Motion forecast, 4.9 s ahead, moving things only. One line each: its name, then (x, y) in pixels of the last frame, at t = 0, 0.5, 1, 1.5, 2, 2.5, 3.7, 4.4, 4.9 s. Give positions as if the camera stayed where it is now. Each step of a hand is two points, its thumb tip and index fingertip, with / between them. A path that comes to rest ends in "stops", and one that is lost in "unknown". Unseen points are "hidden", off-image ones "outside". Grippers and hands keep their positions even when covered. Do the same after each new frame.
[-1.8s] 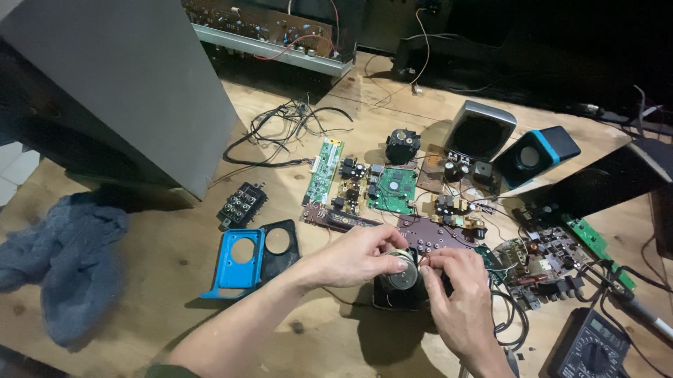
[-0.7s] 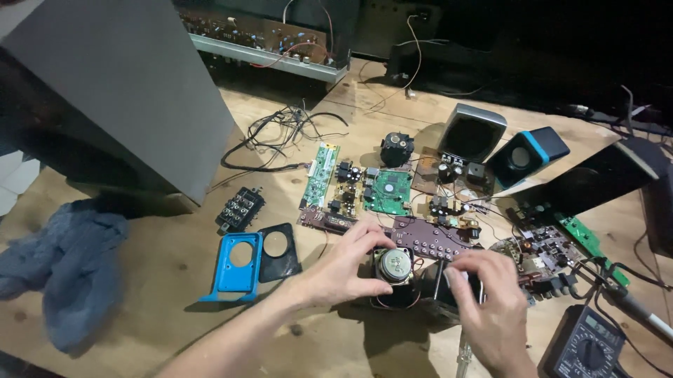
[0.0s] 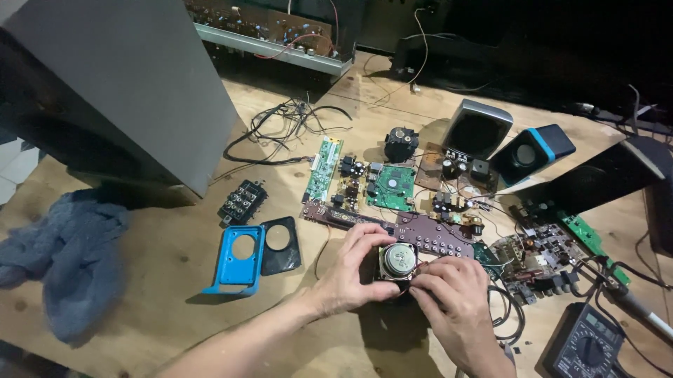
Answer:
small round metal speaker driver: (400, 259) (403, 259) (404, 258) (407, 259) (407, 261) (410, 258) stops
left hand: (394, 290)/(394, 242) (402, 298)/(401, 241) (404, 299)/(384, 278) (416, 299)/(403, 292) (398, 291)/(391, 289) (406, 287)/(398, 288) (401, 282)/(403, 283) (408, 305)/(411, 291) (402, 289)/(398, 286)
right hand: (411, 290)/(414, 284) (428, 280)/(425, 263) (428, 279)/(428, 273) (429, 278)/(428, 275) (422, 283)/(425, 282) (429, 276)/(429, 266) (416, 289)/(419, 287) (423, 289)/(424, 285) (417, 289)/(420, 288)

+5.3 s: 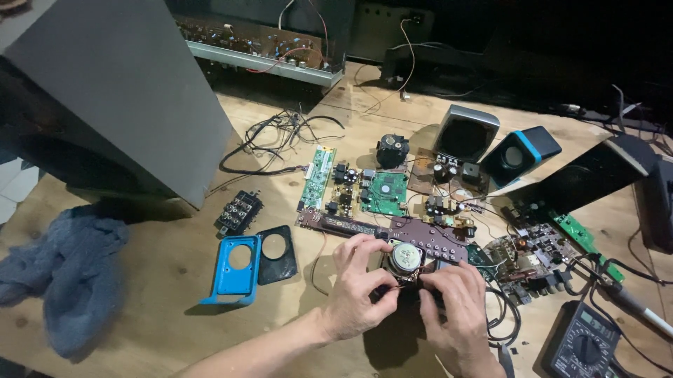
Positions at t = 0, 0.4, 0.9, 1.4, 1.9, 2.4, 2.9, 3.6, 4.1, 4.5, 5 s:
small round metal speaker driver: (406, 257) (406, 257) (407, 258) (409, 261) (397, 246) (412, 248) (426, 255) (452, 233) (465, 230) (457, 225) (463, 237)
left hand: (396, 290)/(390, 288) (408, 302)/(396, 280) (404, 293)/(399, 291) (393, 282)/(407, 232) (389, 263)/(413, 232) (396, 255)/(442, 246) (403, 258)/(454, 241) (423, 260)/(438, 240) (435, 276)/(432, 265) (425, 272)/(429, 258) (415, 267)/(422, 252)
right hand: (423, 289)/(423, 280) (437, 288)/(428, 284) (425, 285)/(425, 270) (427, 283)/(425, 273) (433, 280)/(429, 276) (436, 249)/(418, 233) (440, 257)/(426, 230) (441, 254)/(450, 210) (445, 236)/(468, 211) (465, 233)/(455, 202) (456, 235)/(457, 221)

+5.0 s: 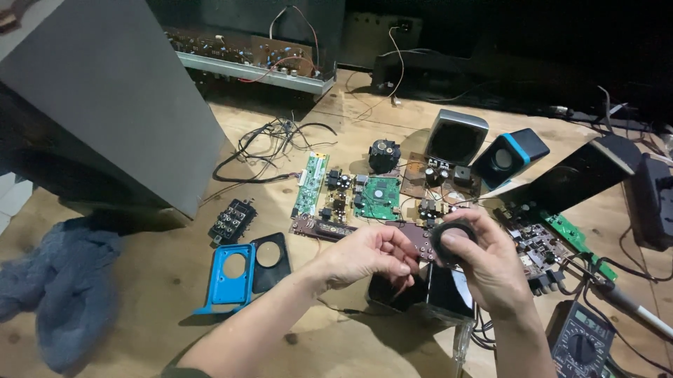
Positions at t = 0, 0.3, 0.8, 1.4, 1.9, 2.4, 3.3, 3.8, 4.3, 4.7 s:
small round metal speaker driver: (454, 239) (448, 230) (454, 228) (459, 247) (449, 250) (432, 242) (442, 239) (420, 252) (413, 263) (405, 270)
left hand: (408, 271)/(414, 256) (408, 255)/(407, 253) (409, 264)/(410, 251) (414, 254)/(417, 253) (435, 287)/(429, 244) (410, 239)/(417, 222) (399, 276)/(398, 273) (382, 277)/(393, 277) (386, 283)/(379, 279) (385, 302)/(380, 287)
right hand: (447, 238)/(449, 224) (451, 247)/(445, 203) (447, 247)/(448, 205) (459, 224)/(452, 233) (472, 222)/(452, 242) (424, 282)/(430, 221) (431, 252)/(434, 233) (405, 261)/(417, 247) (404, 276)/(418, 260) (392, 289)/(418, 269)

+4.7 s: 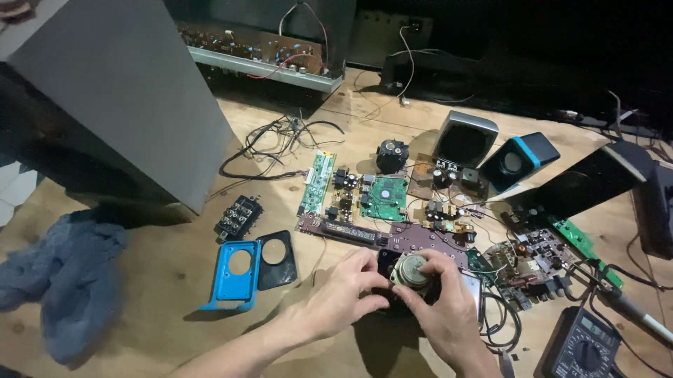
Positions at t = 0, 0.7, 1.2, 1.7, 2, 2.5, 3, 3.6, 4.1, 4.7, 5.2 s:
small round metal speaker driver: (411, 272) (412, 275) (406, 273) stops
clear-handled tester screwdriver: (467, 353) (467, 353) (467, 353) (467, 353) (467, 353) (467, 353) (467, 353) (470, 342) stops
left hand: (390, 303)/(386, 289) (386, 274)/(391, 260) (379, 262)/(390, 257) (375, 258)/(389, 252) (374, 259)/(389, 251) (374, 258)/(388, 248) (380, 266)/(382, 252) (391, 289)/(393, 254) (401, 293)/(402, 256) (405, 292)/(395, 256) (402, 290)/(394, 254)
right hand: (398, 290)/(425, 271) (400, 290)/(417, 264) (396, 289)/(415, 263) (392, 288)/(406, 259) (394, 288)/(405, 258) (401, 287)/(413, 246) (499, 343)/(499, 334) (460, 347)/(483, 336) (458, 343)/(485, 324) stops

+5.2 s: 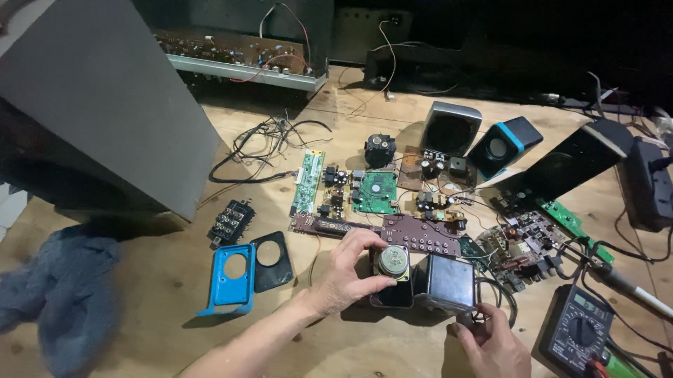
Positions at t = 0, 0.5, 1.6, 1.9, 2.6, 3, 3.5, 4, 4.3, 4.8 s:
clear-handled tester screwdriver: (466, 322) (466, 322) (466, 322) (467, 322) (475, 323) (552, 293) (451, 223) (447, 221) (445, 231) (438, 225)
right hand: (455, 327)/(479, 309) (456, 327)/(479, 308) (457, 328)/(480, 307) (459, 329)/(481, 307) (469, 333)/(483, 306) (537, 312)/(535, 276) (446, 220)/(445, 215) (438, 222)/(438, 215) (435, 236)/(433, 232) (422, 232)/(436, 226)

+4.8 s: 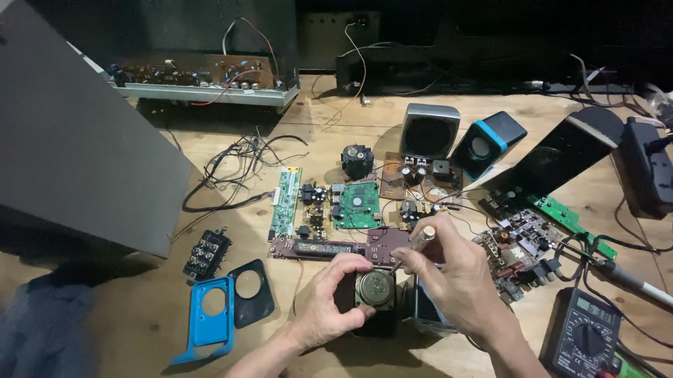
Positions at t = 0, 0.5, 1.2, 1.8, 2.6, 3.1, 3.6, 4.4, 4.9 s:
clear-handled tester screwdriver: (415, 247) (416, 249) (403, 253) (407, 244) (399, 274) (392, 276) stops
left hand: (370, 309)/(369, 268) (370, 309)/(369, 269) (365, 311)/(361, 265) (365, 310)/(361, 266) (338, 286)/(349, 277) (346, 280)/(352, 276) (351, 281)/(356, 276) (353, 274)/(356, 274) (347, 279)/(349, 277)
right hand: (401, 253)/(416, 245) (399, 258)/(412, 249) (405, 254)/(404, 237) (411, 240)/(411, 227) (400, 283)/(398, 262) (388, 292)/(389, 270) stops

